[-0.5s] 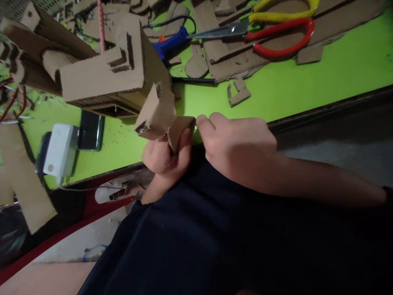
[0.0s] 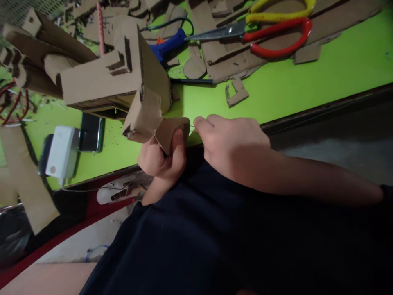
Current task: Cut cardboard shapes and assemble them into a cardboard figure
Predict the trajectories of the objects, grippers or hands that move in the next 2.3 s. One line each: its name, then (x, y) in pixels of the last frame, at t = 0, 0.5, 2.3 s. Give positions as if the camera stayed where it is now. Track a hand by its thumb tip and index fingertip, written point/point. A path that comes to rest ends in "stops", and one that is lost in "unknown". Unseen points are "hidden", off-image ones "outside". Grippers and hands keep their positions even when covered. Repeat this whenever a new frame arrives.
cardboard limb piece with boxy end: (155, 123) (148, 125) (149, 133)
left hand: (175, 135)/(171, 136) (166, 134)/(165, 140) (174, 137)/(167, 141)
right hand: (212, 137)/(201, 128) (221, 139)/(213, 139) (208, 134)/(197, 127)

